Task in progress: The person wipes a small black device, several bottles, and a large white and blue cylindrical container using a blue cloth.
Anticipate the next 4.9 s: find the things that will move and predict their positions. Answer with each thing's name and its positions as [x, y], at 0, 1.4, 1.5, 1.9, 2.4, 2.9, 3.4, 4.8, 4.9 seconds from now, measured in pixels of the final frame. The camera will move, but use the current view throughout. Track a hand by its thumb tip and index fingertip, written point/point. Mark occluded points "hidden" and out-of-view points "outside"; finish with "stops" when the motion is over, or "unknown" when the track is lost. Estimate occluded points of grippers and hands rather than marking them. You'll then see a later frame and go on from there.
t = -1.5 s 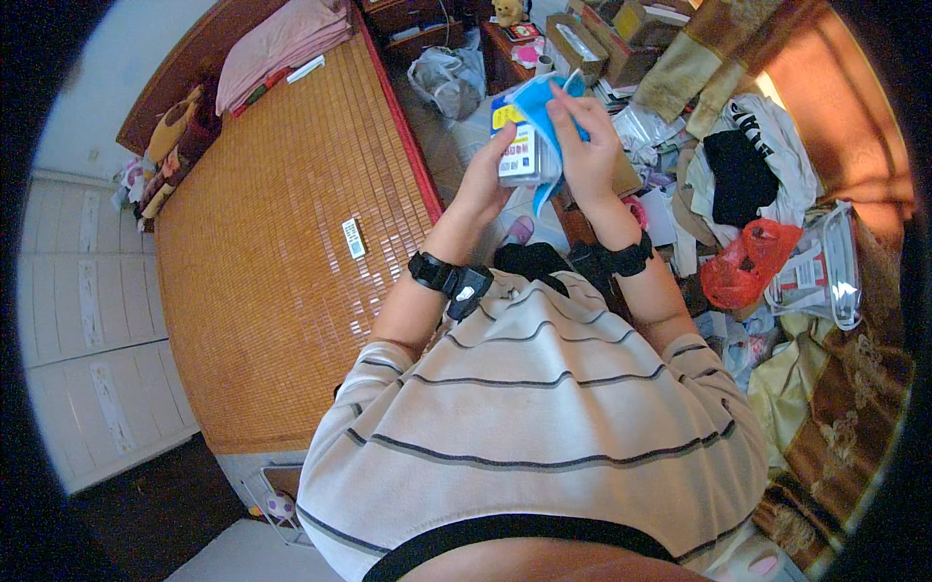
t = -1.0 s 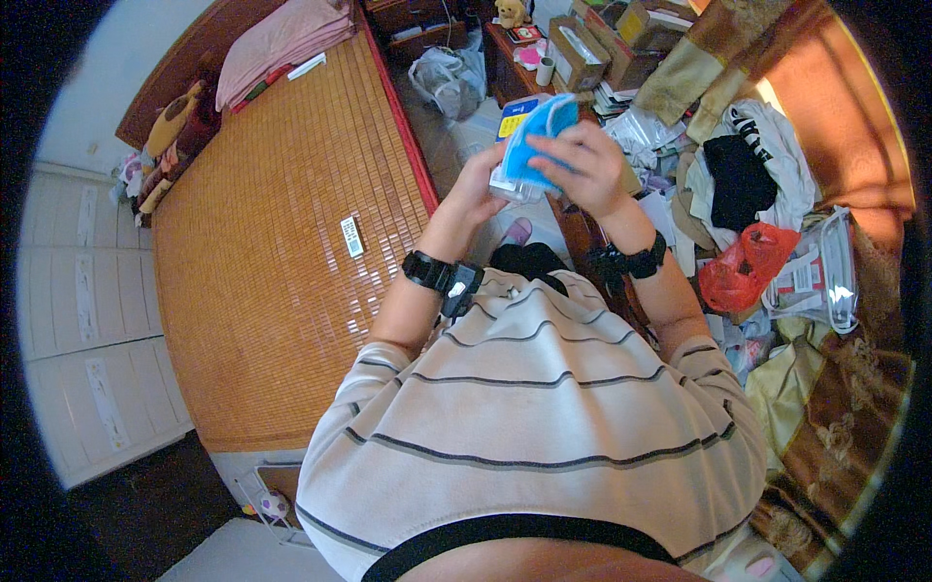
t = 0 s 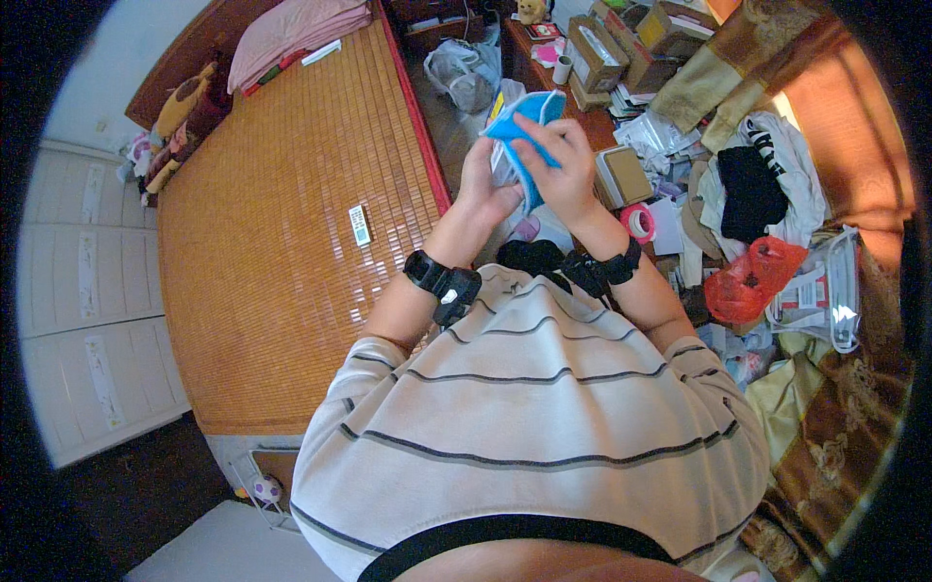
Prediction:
blue cloth: [527, 134] [529, 166] [522, 167] [531, 156] [560, 122] [549, 142] [528, 105] [567, 159] [576, 159]
clear plastic box with label: [505, 134] [541, 121] [544, 124] [548, 120] [530, 128] [522, 130] [531, 148] [510, 141] [520, 151]
left hand: [497, 129]/[524, 128] [514, 138]/[546, 134] [511, 135]/[536, 133] [478, 114]/[544, 116] [486, 120]/[549, 115] [479, 112]/[533, 107] [503, 120]/[539, 123] [466, 114]/[515, 115] [477, 123]/[530, 127]
right hand: [518, 145]/[516, 122] [545, 196]/[509, 189] [538, 199]/[510, 195] [555, 192]/[521, 181] [551, 123]/[551, 92] [538, 162]/[542, 134] [523, 107]/[533, 87] [558, 177]/[557, 145] [568, 168]/[569, 141]

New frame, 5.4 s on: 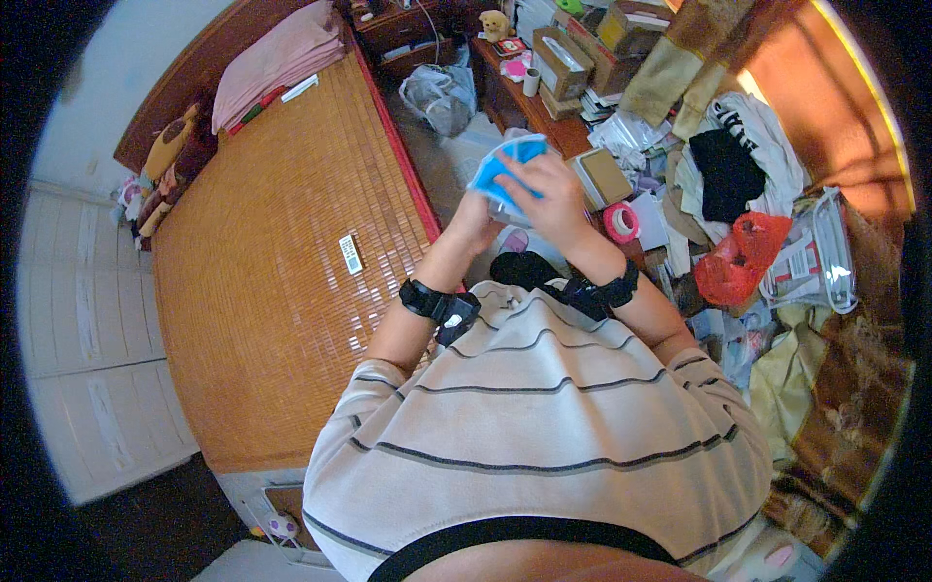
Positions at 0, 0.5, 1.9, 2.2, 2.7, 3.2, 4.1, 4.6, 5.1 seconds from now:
blue cloth: [505, 169] [594, 208] [663, 375] [677, 362] [672, 345] [674, 347] [672, 306] [658, 309] [660, 319]
clear plastic box with label: [513, 196] [579, 184] [705, 325] [701, 315] [689, 301] [692, 304] hidden hidden hidden
left hand: [498, 167]/[525, 168] [537, 155]/[572, 170] [691, 316]/[679, 320] [676, 304]/[669, 300] [663, 297]/[663, 292] [659, 300]/[660, 297] [644, 290]/[650, 282] [627, 291]/[630, 285] [640, 295]/[643, 292]
right hand: [503, 183]/[502, 158] [584, 230]/[586, 204] [674, 334]/[675, 333] [688, 324]/[688, 331] [684, 306]/[681, 321] [687, 310]/[685, 326] [684, 276]/[680, 269] [668, 291]/[666, 289] [670, 299]/[671, 298]

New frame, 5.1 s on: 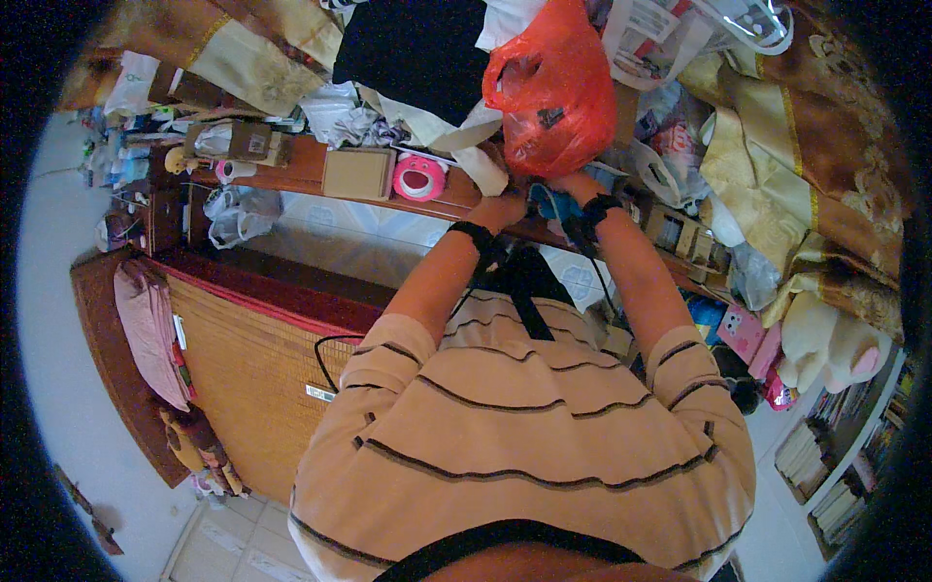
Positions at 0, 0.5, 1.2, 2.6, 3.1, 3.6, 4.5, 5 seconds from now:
blue cloth: [553, 204] [548, 200] [559, 211] [577, 287] [564, 283] [553, 215] [544, 190] [542, 203]
small black device: hidden hidden hidden [506, 202] [489, 270] [462, 335] [464, 340] [468, 341]
left hand: [515, 197]/[517, 186] [523, 190]/[525, 177] [520, 192]/[525, 181] [492, 233]/[489, 223] [480, 294]/[478, 288] [455, 349]/[454, 346] [453, 354]/[452, 351] unknown
right hand: [544, 177]/[547, 169] [531, 156]/[535, 147] [545, 174]/[546, 160] [560, 259]/[566, 233] [539, 261]/[539, 257] [539, 204]/[547, 198] [539, 171]/[541, 175] [526, 196]/[534, 191]

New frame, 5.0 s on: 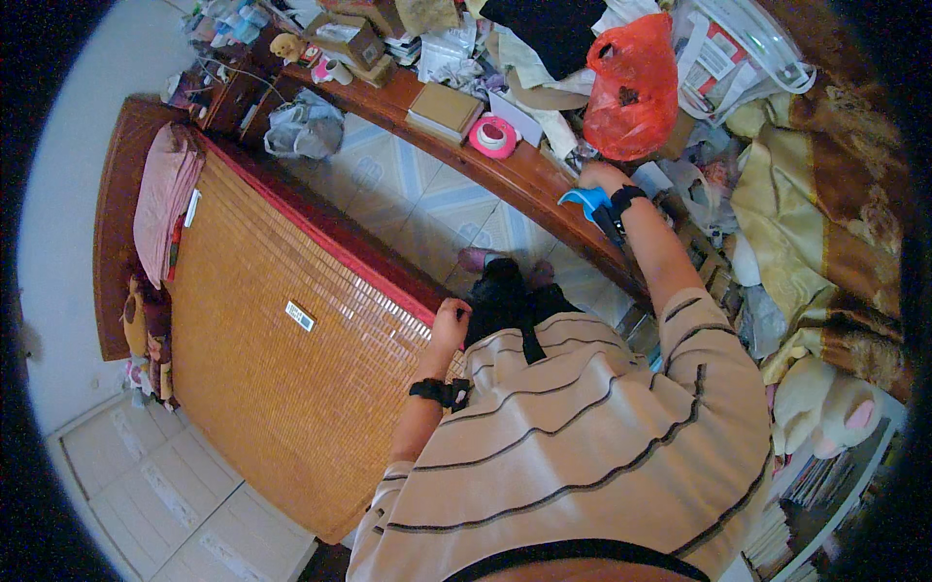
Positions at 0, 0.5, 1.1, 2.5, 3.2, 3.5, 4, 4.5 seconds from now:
blue cloth: [588, 202] [584, 209] [573, 212] [432, 287] [410, 276] [449, 329] [472, 278] [502, 258]
small black device: [479, 300] [482, 303] [488, 293] [411, 215] [419, 274] [427, 265] [445, 217] [458, 185]
right hand: [577, 190]/[584, 190] [575, 183]/[580, 175] [582, 187]/[588, 188] [460, 278]/[421, 271] [441, 292]/[413, 277] [466, 357]/[457, 354] [469, 301]/[448, 262] [478, 184]/[473, 158]

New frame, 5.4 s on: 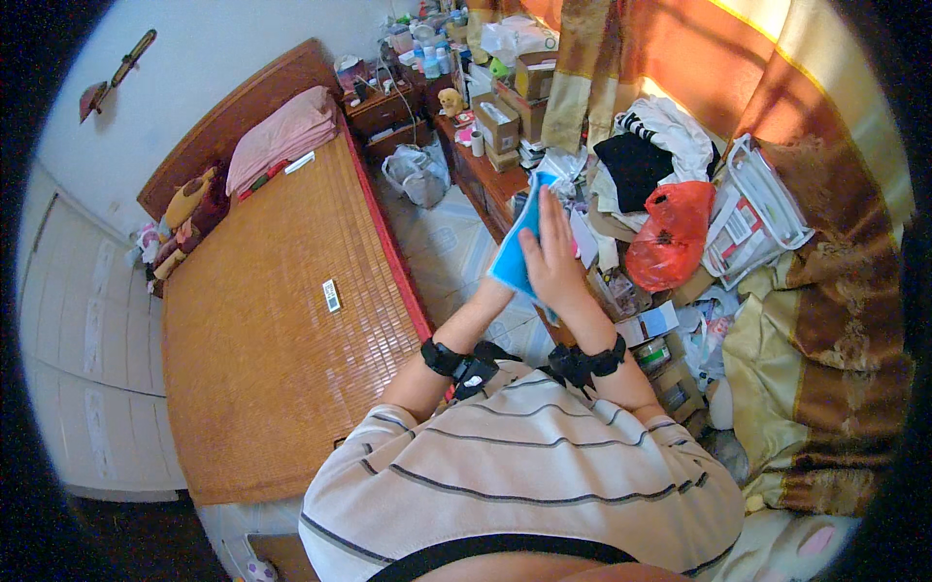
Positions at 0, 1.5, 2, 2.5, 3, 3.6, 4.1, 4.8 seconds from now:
blue cloth: [518, 244] [519, 270] [546, 248] [512, 299] [564, 215] [552, 271] [545, 238] [523, 251]
small black device: hidden [518, 202] [536, 217] [512, 216] [566, 244] [519, 214] [511, 230] [505, 215]
left hand: [516, 228]/[535, 212] [499, 217]/[539, 215] [527, 244]/[547, 219] [491, 224]/[521, 201] [566, 280]/[558, 218] [479, 197]/[517, 196] [498, 208]/[513, 212] [480, 192]/[512, 197]
right hand: [520, 235]/[538, 194] [514, 282]/[531, 228] [546, 237]/[564, 173] [518, 290]/[545, 227] [610, 222]/[575, 183] [560, 235]/[565, 205] [535, 211]/[548, 202] [513, 236]/[523, 224]

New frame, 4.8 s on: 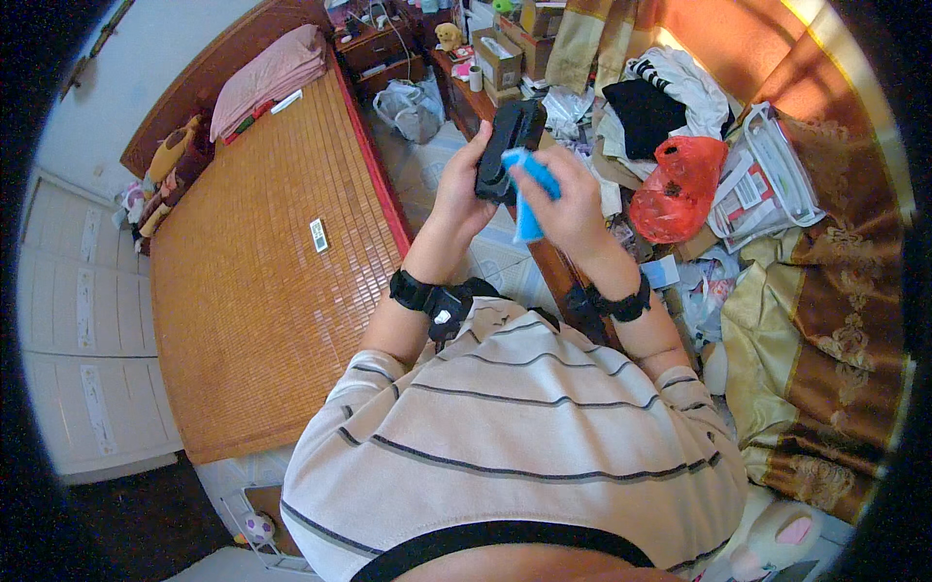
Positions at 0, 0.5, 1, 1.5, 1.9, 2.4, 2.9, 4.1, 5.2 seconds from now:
blue cloth: [529, 189] [570, 147] [553, 205] [594, 193] [579, 198] [549, 192] [552, 219] [566, 225] [565, 218]
small black device: [508, 148] [520, 167] [518, 153] [541, 199] [516, 211] [507, 221] [514, 193] [528, 233] [530, 234]
left hand: [481, 122]/[516, 130] [501, 132]/[528, 140] [490, 133]/[515, 135] [518, 175]/[547, 165] [509, 190]/[531, 186] [526, 216]/[524, 209] [524, 206]/[508, 197] [541, 227]/[541, 204] [542, 209]/[549, 197]
right hand: [519, 172]/[530, 160] [547, 144]/[559, 124] [521, 220]/[521, 192] [568, 190]/[586, 176] [561, 189]/[571, 181] [524, 169]/[530, 157] [536, 161]/[535, 168] [545, 194]/[562, 183] [543, 196]/[560, 200]

